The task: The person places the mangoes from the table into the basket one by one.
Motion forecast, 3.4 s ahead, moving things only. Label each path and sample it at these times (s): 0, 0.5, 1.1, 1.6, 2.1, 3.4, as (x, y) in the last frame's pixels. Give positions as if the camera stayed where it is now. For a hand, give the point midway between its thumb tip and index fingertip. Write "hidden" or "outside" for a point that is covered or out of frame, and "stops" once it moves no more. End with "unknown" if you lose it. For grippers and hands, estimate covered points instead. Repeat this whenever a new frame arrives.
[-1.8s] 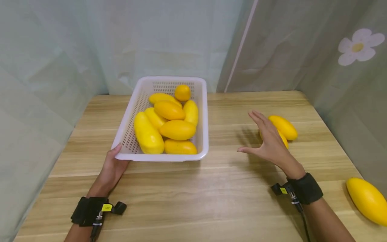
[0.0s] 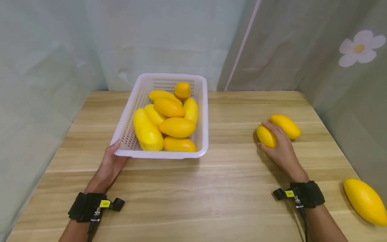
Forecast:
small yellow mango: (267, 136) (259, 134) (252, 129) (248, 126) (244, 123) (219, 110)
right hand: (256, 134) (247, 133) (241, 128) (237, 125) (233, 122) (209, 109)

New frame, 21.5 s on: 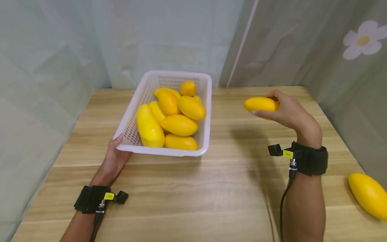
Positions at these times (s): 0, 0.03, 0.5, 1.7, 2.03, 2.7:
small yellow mango: (262, 106) (262, 106) (260, 107) (242, 113) (236, 114) (209, 121)
right hand: (254, 106) (254, 107) (251, 108) (233, 115) (227, 116) (200, 122)

